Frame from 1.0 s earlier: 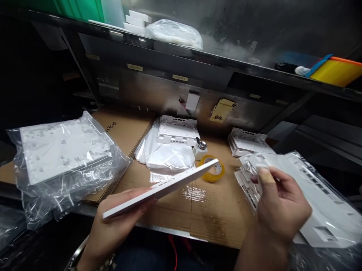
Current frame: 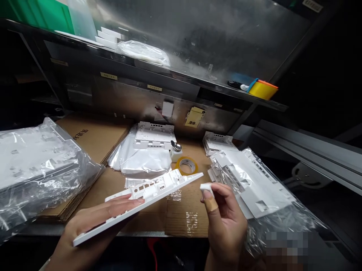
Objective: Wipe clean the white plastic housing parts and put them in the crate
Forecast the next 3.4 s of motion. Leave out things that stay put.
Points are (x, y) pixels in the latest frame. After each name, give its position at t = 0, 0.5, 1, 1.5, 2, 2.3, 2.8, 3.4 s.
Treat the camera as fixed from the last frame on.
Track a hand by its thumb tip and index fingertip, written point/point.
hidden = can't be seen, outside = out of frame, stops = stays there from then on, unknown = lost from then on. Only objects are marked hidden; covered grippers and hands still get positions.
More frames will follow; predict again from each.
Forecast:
white plastic housing panel: (144, 201) (146, 196) (141, 190) (141, 188) (143, 191) (145, 198) (148, 184) (139, 186)
small white cleaning sponge: (206, 189) (163, 199) (143, 214) (148, 209) (196, 177) (199, 177) (186, 192) hidden
left hand: (127, 218)/(136, 205) (133, 212)/(146, 202) (134, 212)/(145, 198) (133, 208)/(145, 194) (136, 209)/(143, 197) (137, 213)/(140, 195) (80, 179)/(122, 162) (119, 169)/(129, 157)
right hand: (205, 193)/(208, 188) (161, 203)/(160, 197) (148, 209)/(140, 207) (153, 204)/(148, 202) (190, 174)/(191, 172) (200, 179)/(199, 174) (184, 195)/(184, 190) (117, 235)/(105, 232)

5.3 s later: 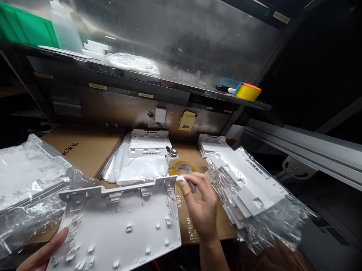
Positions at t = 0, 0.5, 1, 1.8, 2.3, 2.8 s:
white plastic housing panel: hidden hidden (133, 230) (134, 232) (135, 232) (147, 219)
small white cleaning sponge: (183, 181) (184, 183) (203, 183) (144, 193) (139, 193) (159, 183)
right hand: (186, 183)/(183, 177) (182, 184)/(179, 179) (202, 181)/(203, 177) (148, 198)/(144, 192) (146, 196)/(141, 194) (158, 185)/(155, 181)

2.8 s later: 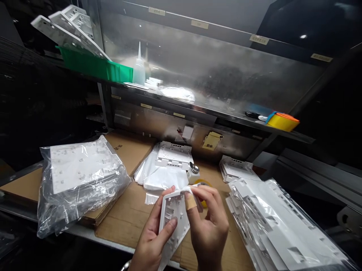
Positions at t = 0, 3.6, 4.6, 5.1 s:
white plastic housing panel: (174, 224) hidden (220, 238) (163, 226)
small white cleaning sponge: (189, 193) hidden hidden (204, 192)
left hand: (175, 212)/(169, 190) (165, 203)/(167, 203) (169, 187)/(165, 182) (170, 184)/(168, 183)

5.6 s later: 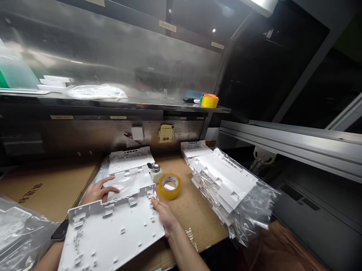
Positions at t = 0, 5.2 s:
white plastic housing panel: (116, 232) outside
white plastic housing panel: (225, 175) outside
clear plastic bag: (129, 183) outside
right hand: (155, 198)/(147, 204) (171, 241)/(163, 222)

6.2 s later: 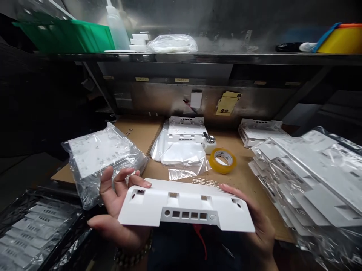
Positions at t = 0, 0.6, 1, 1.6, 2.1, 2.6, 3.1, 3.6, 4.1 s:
white plastic housing panel: (186, 206) (186, 203) (193, 187) (188, 185) (186, 189) (187, 191) (181, 191) (192, 193) (172, 178)
left hand: (91, 216)/(112, 168) (128, 188)/(120, 160) (134, 188)/(147, 183) (135, 195)/(152, 172) (154, 179)/(156, 168) (164, 174)/(162, 167) (159, 191)/(161, 189) (167, 200)/(168, 195) (163, 189)/(162, 181)
right hand: (234, 211)/(233, 192) (247, 223)/(240, 212) (255, 222)/(249, 225) (249, 208)/(238, 189) (239, 201)/(231, 187) (240, 203)/(232, 188) (234, 203)/(231, 192) (234, 202)/(230, 194) (224, 155)/(220, 156)

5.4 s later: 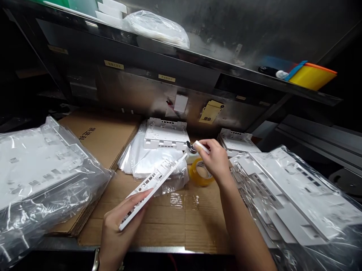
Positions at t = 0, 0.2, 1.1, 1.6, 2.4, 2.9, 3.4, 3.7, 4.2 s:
white plastic housing panel: (154, 188) (153, 188) (157, 183) (157, 185) (152, 191) (167, 219) (172, 206) (162, 210) (162, 205)
small white cleaning sponge: (201, 147) (176, 178) (174, 187) (167, 193) (229, 159) (255, 205) (219, 217) (190, 239) outside
left hand: (147, 207)/(150, 193) (149, 207)/(151, 194) (150, 205)/(156, 192) (149, 205)/(156, 193) (140, 215)/(144, 204) (152, 244)/(156, 238) (100, 238)/(102, 171) (128, 192)/(154, 181) (138, 189)/(153, 172)
right hand: (195, 147)/(195, 146) (174, 176)/(171, 175) (165, 189)/(162, 190) (162, 191)/(159, 191) (226, 157)/(226, 155) (259, 202)/(253, 193) (221, 228)/(216, 219) (196, 248)/(188, 240) outside

